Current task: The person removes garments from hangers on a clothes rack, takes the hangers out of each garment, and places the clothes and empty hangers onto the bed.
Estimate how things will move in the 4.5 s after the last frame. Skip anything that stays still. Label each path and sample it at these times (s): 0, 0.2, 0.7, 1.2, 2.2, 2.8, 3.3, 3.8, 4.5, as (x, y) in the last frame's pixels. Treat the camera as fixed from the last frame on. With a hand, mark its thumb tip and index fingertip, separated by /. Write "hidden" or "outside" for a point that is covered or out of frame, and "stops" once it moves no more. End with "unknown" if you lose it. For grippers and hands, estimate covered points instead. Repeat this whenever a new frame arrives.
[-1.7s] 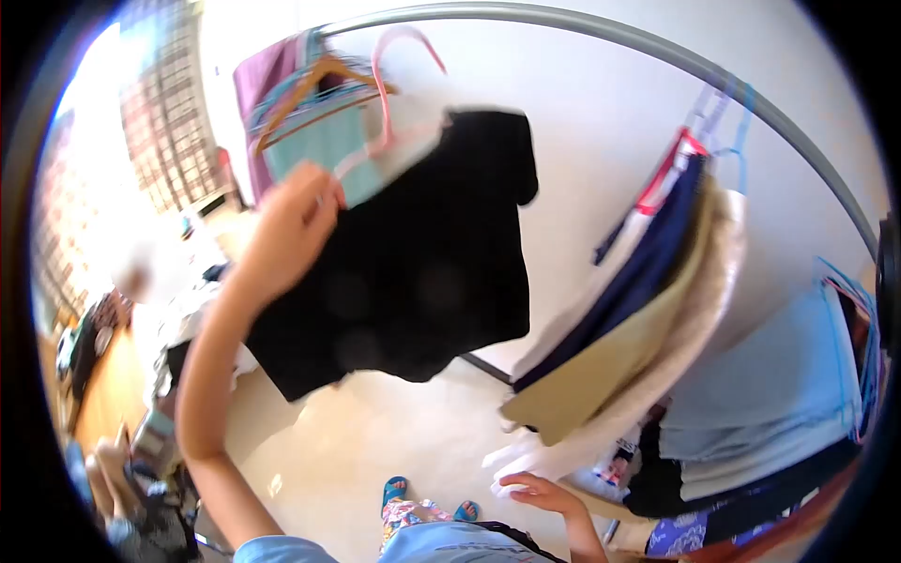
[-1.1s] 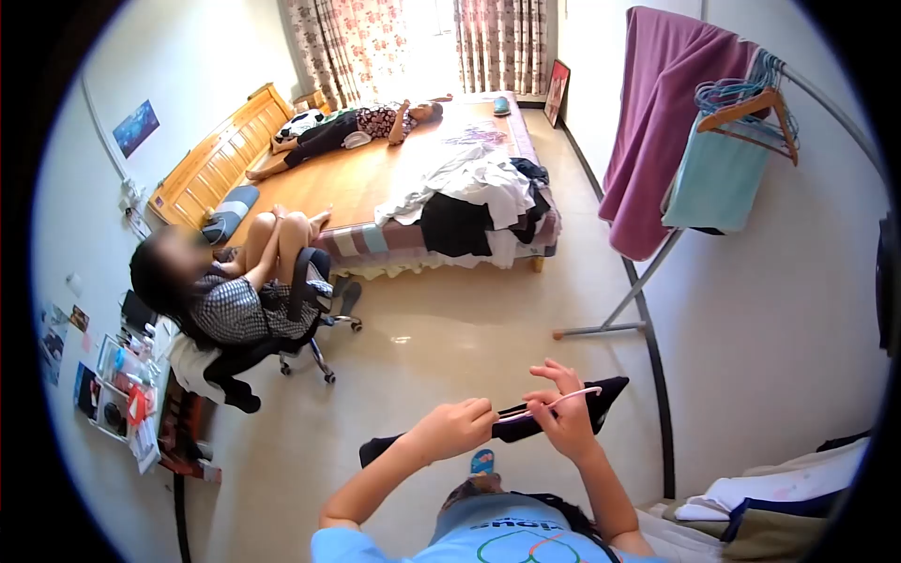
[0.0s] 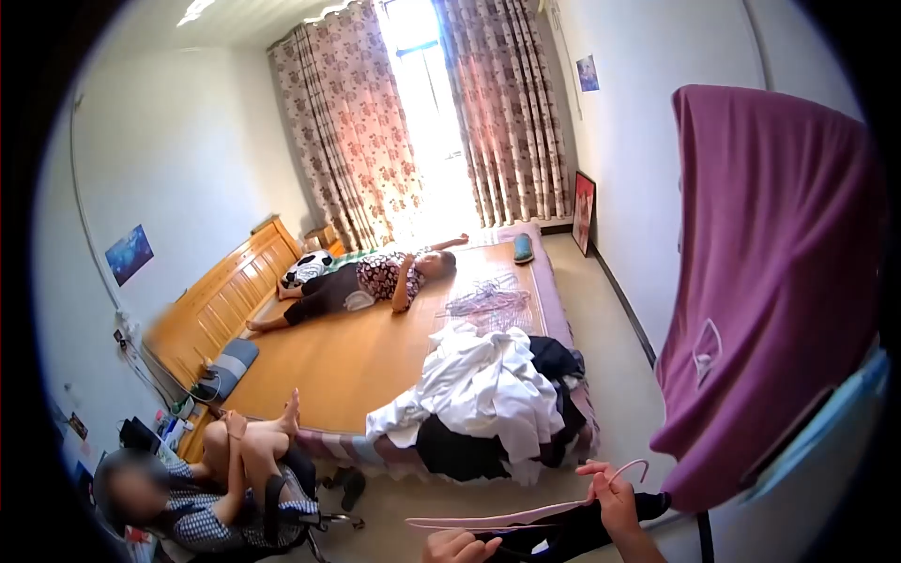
black T-shirt: (577, 532) (541, 473) (493, 396) (516, 404) hidden hidden hidden (473, 426) (473, 426)
pink plastic hanger: (528, 517) (496, 415) (432, 314) (455, 263) hidden hidden hidden hidden hidden
left hand: (496, 533)/(475, 551) (469, 427)/(452, 444) (486, 301)/(472, 303) (469, 338)/(466, 338) outside unknown
right hand: (598, 473)/(584, 472) (553, 379)/(542, 383) (482, 251)/(477, 262) (480, 251)/(479, 260) (399, 543)/(393, 544) outside unknown

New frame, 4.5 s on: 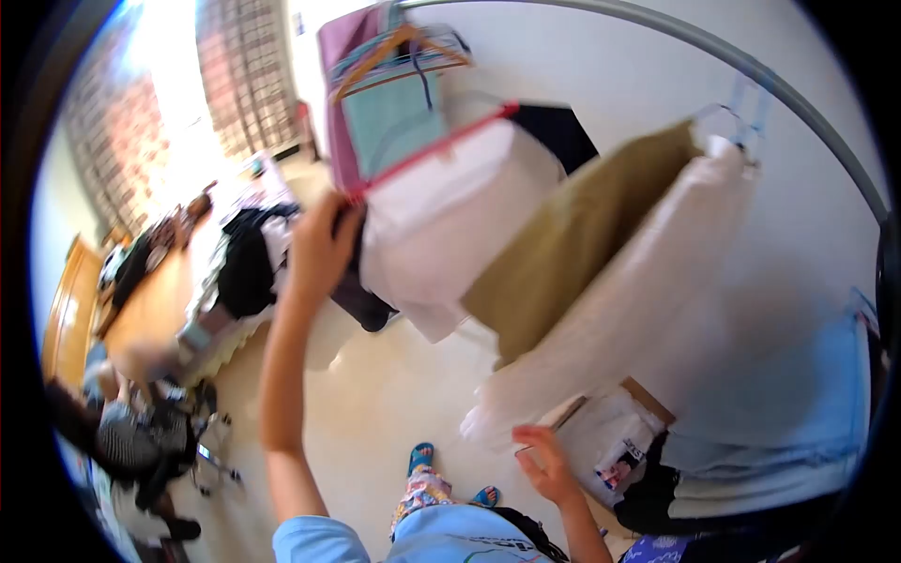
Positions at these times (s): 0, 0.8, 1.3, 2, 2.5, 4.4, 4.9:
white shirt with navy sleeves and red collar: (450, 218) (303, 393) (274, 303) (199, 205) (231, 258) stops
dark purple wire hanger: (429, 120) (273, 329) (298, 204) (258, 166) (248, 185) hidden hidden
olive green T-shirt: (577, 246) (577, 246) (577, 246) (577, 246) (577, 246) (577, 246) (657, 238)
left hand: (356, 207)/(351, 204) (254, 383)/(253, 380) (216, 291)/(217, 284) (181, 167)/(181, 165) (233, 246)/(229, 241) unknown
right hand: (520, 456)/(519, 440) (274, 319)/(288, 306) (314, 196)/(303, 202) (265, 149)/(262, 161) (248, 175)/(254, 171) unknown

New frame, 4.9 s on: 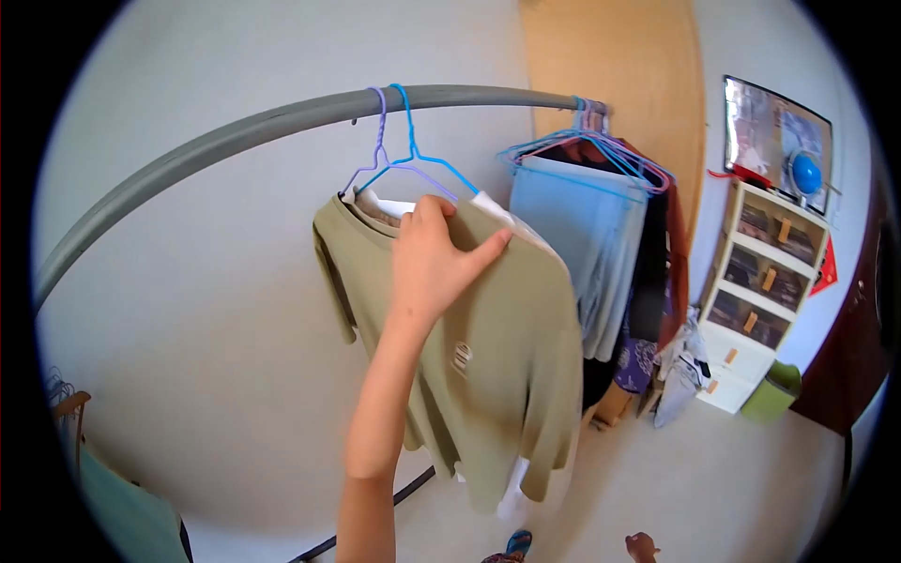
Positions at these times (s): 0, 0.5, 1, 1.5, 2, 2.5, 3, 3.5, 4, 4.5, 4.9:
olive green T-shirt: (465, 338) (427, 389) (343, 395) (354, 416) (417, 377) (436, 492) outside hidden hidden hidden hidden
light purple wire hanger: (391, 166) (351, 194) (305, 182) (332, 166) (366, 152) (340, 392) hidden hidden hidden hidden hidden
left hand: (498, 240)/(442, 220) (393, 207)/(392, 252) (315, 227)/(291, 234) (319, 210)/(290, 210) (404, 188)/(381, 206) (396, 517)/(382, 527) unknown
right hand: (624, 535)/(632, 538) (610, 484)/(621, 481) (584, 454)/(588, 453) (562, 470)/(565, 466) (562, 481)/(567, 481) (537, 482)/(535, 483) outside unknown

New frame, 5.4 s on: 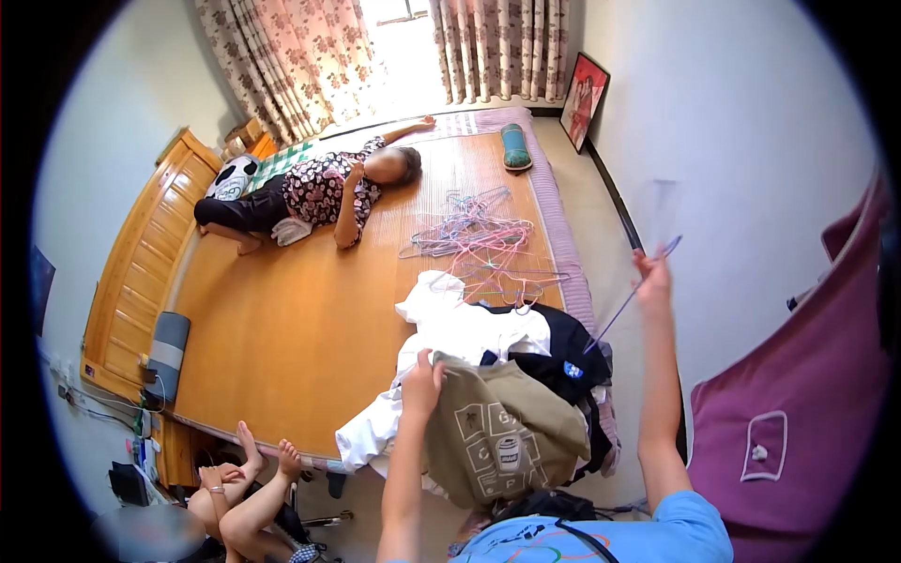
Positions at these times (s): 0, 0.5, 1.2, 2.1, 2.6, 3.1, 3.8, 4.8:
light purple wire hanger: (631, 293) (515, 265) hidden hidden hidden hidden hidden hidden
left hand: (442, 365)/(433, 358) (477, 445)/(457, 426) (488, 470)/(491, 447) outside unknown
right hand: (659, 245)/(649, 266) (514, 272)/(524, 274) (612, 522)/(610, 528) outside unknown

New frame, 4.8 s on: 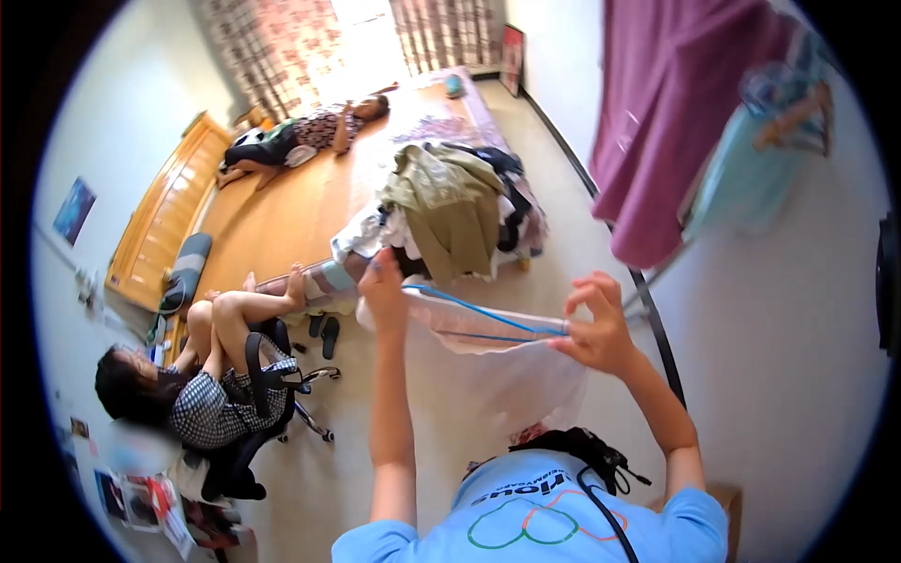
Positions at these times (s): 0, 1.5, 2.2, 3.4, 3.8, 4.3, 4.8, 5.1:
white lace skirt: (486, 359) (431, 48) (441, 116) (450, 131) (446, 94) (451, 143) (458, 166) (451, 164)
blue wire hanger: (472, 312) (447, 172) (436, 202) (367, 169) (367, 125) (423, 130) stops
left hand: (376, 251)/(392, 273) (414, 129)/(414, 136) (431, 155)/(424, 157) (360, 136)/(361, 138) (357, 91)/(359, 93) (427, 130)/(424, 136) (426, 129)/(424, 129) (404, 130)/(403, 130)
right hand: (548, 351)/(578, 341) outside (459, 157)/(460, 150) (468, 122)/(469, 123) (438, 73)/(438, 68) (434, 122)/(433, 120) (423, 71)/(420, 67) (404, 30)/(397, 24)

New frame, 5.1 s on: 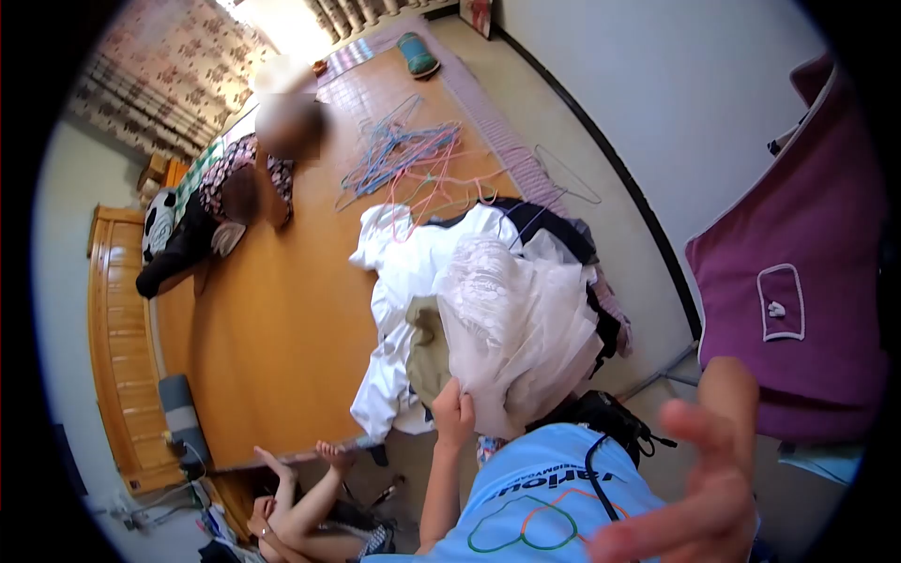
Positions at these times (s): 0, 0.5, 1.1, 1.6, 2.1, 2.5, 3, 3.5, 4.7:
dark purple wire hanger: (566, 176) (566, 176) (566, 176) (566, 176) (566, 176) (566, 176) (566, 176) (575, 162) (404, 115)
white lace skirt: (518, 324) (498, 339) stops
left hand: (465, 394)/(463, 393) (472, 499)/(452, 471) unknown

